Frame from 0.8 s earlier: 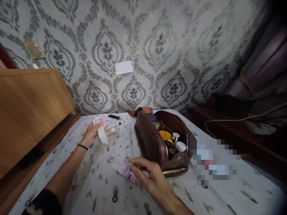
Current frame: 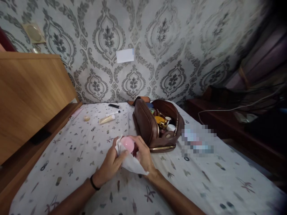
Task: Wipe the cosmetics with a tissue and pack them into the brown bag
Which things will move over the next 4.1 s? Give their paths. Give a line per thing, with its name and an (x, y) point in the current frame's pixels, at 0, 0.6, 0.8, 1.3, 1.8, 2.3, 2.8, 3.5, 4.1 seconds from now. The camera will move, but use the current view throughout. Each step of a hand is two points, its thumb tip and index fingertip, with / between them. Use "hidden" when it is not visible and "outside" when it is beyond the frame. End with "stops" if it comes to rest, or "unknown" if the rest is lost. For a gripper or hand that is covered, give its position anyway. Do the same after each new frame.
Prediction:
small pink round jar: (128, 145) (126, 145) (125, 146) (127, 144) (126, 144) (122, 145) (123, 146) (120, 149) (118, 152)
white tissue: (130, 161) (123, 161) (124, 160) (122, 154) (121, 151) (125, 156) (122, 156) (120, 149) (113, 141)
left hand: (126, 147)/(126, 139) (122, 138)/(124, 148) (116, 139)/(122, 140) (130, 160)/(122, 136) (118, 144)/(123, 142) (124, 154)/(117, 139) (119, 151)/(121, 142) (116, 140)/(115, 147) (113, 145)/(115, 137)
right hand: (126, 149)/(125, 138) (122, 158)/(118, 146) (119, 155)/(121, 139) (122, 152)/(126, 140) (125, 152)/(122, 140) (127, 144)/(123, 143) (121, 154)/(122, 142) (118, 158)/(120, 146) (120, 160)/(119, 146)

